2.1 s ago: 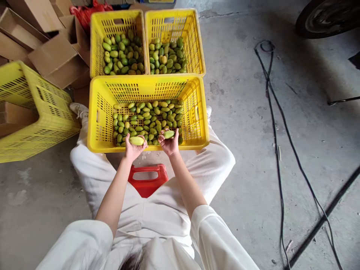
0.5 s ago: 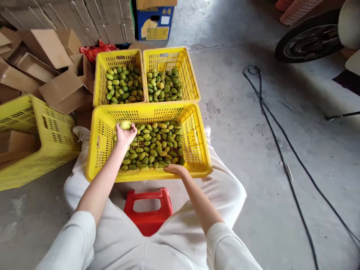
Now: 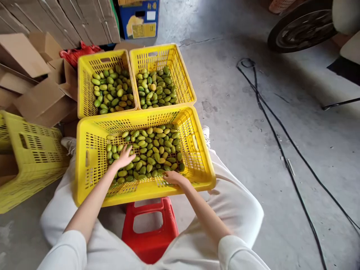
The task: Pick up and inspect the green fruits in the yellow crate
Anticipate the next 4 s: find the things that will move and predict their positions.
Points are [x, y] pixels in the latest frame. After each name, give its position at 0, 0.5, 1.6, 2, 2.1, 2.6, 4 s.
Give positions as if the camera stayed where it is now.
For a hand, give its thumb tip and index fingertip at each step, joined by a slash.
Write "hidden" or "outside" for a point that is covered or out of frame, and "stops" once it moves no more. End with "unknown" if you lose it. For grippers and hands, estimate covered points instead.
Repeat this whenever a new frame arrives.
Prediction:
left hand: [136, 152]/[132, 146] [130, 171]/[129, 162] [152, 149]/[149, 144] [131, 163]/[131, 155] [130, 163]/[130, 154] [134, 158]/[133, 150] unknown
right hand: [164, 176]/[163, 175] [169, 140]/[169, 133] [155, 156]/[153, 151] [160, 154]/[161, 145] [160, 155]/[162, 146] [165, 156]/[167, 150] [180, 160]/[178, 162]

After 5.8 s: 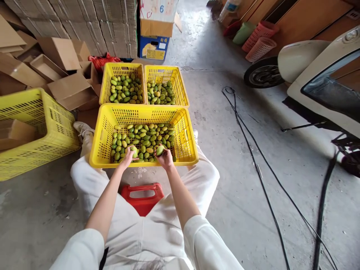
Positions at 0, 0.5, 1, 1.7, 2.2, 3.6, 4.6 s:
plump light green mango: [133, 151] [135, 153] [136, 153] [138, 153] [139, 153] [129, 134] [122, 133]
darker green mango: [160, 150] [156, 152] [158, 151] [157, 152] [158, 151] [168, 130] [169, 132]
left hand: [135, 149]/[134, 148] [140, 154]/[137, 150] unknown
right hand: [163, 145]/[160, 146] [155, 146]/[154, 146] [153, 151]/[156, 147] [154, 148]/[157, 147] [158, 147]/[156, 144] [169, 122]/[167, 127] [166, 131]/[164, 128]

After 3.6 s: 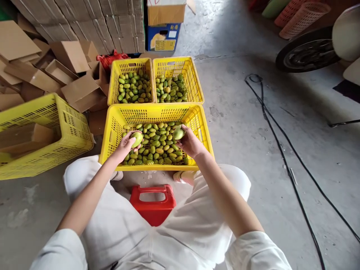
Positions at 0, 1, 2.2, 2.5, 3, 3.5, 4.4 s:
plump light green mango: [136, 139] [128, 138] [142, 134] [133, 140] [140, 142] [141, 132] [144, 133]
darker green mango: [179, 133] [180, 137] [171, 138] [172, 140] [175, 140] [169, 133] [171, 136]
left hand: [137, 137]/[143, 132] [134, 137]/[133, 133] [140, 131]/[140, 130] [135, 134]/[137, 134] [145, 138]/[146, 138] [139, 130]/[141, 127] [142, 131]/[144, 128]
right hand: [179, 125]/[178, 130] [175, 136]/[173, 131] [171, 135]/[171, 133] [170, 135]/[169, 134] [168, 138]/[170, 134] [173, 132]/[173, 130] [169, 135]/[171, 133]

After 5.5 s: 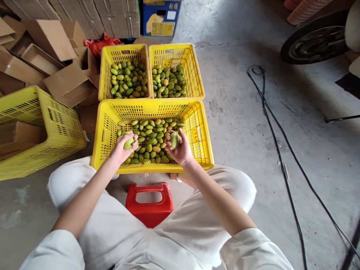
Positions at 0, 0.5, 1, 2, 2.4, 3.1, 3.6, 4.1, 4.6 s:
plump light green mango: [129, 143] [133, 138] [134, 137] [127, 137] [132, 132] [113, 131] [128, 132] [127, 134] [121, 134]
darker green mango: [174, 140] [175, 141] [167, 135] [170, 133] [176, 130] [183, 136] [174, 132] [178, 130] [183, 131]
left hand: [135, 134]/[132, 135] [132, 132]/[132, 132] [133, 137]/[133, 129] [129, 128]/[130, 130] [136, 136]/[135, 126] [109, 118]/[114, 124] [128, 131]/[127, 125] [125, 127]/[131, 124] [128, 131]/[125, 127]
right hand: [174, 130]/[171, 132] [172, 133]/[174, 131] [170, 134]/[170, 128] [174, 131]/[173, 126] [178, 124]/[173, 127] [180, 130]/[183, 126] [176, 128]/[175, 125] [182, 124]/[178, 124] [177, 127]/[181, 124]

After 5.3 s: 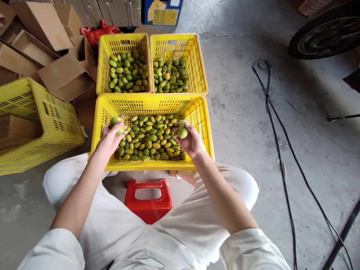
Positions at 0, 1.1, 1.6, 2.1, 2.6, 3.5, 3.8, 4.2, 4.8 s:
darker green mango: [183, 129] [184, 133] [189, 129] [188, 127] [187, 123] [192, 131] [190, 124] [192, 135] [182, 124]
left hand: [125, 122]/[121, 120] [124, 123]/[119, 123] [121, 120]/[124, 121] [119, 116]/[122, 120] [123, 122]/[120, 123] [118, 116]/[121, 124] stops
right hand: [182, 122]/[183, 123] [179, 124]/[182, 125] [185, 121]/[189, 121] [192, 117]/[187, 118] [184, 124]/[186, 119] [190, 118]/[193, 122] [198, 115]/[193, 116] [187, 120]/[192, 123] [185, 119]/[185, 119]

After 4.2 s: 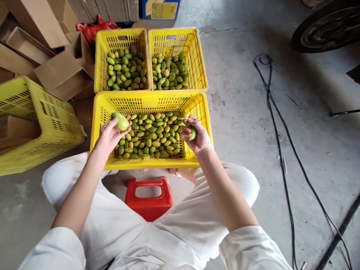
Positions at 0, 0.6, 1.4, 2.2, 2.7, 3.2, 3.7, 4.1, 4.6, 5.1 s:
plump light green mango: [120, 121] [121, 123] [123, 126] [127, 128] [121, 131] [126, 132] [125, 127] [124, 131] [125, 127] [120, 131]
darker green mango: [191, 133] [181, 121] [180, 127] [179, 127] [183, 133] [177, 124] [178, 127] [182, 128] [176, 127] [183, 135]
left hand: [119, 117]/[119, 118] [118, 116]/[121, 118] [121, 115]/[124, 119] [127, 122]/[129, 123] [131, 128]/[125, 127] [134, 129]/[130, 129] [122, 116]/[127, 122] [132, 127]/[126, 126] [123, 116]/[125, 121] [127, 121]/[123, 125]
right hand: [186, 117]/[191, 121] [184, 117]/[184, 117] [184, 116]/[179, 118] [185, 119]/[181, 117] [178, 121]/[179, 126] [177, 123]/[179, 120] [181, 117]/[178, 118] [175, 128]/[179, 121] [181, 119]/[178, 119] [179, 121]/[179, 123]

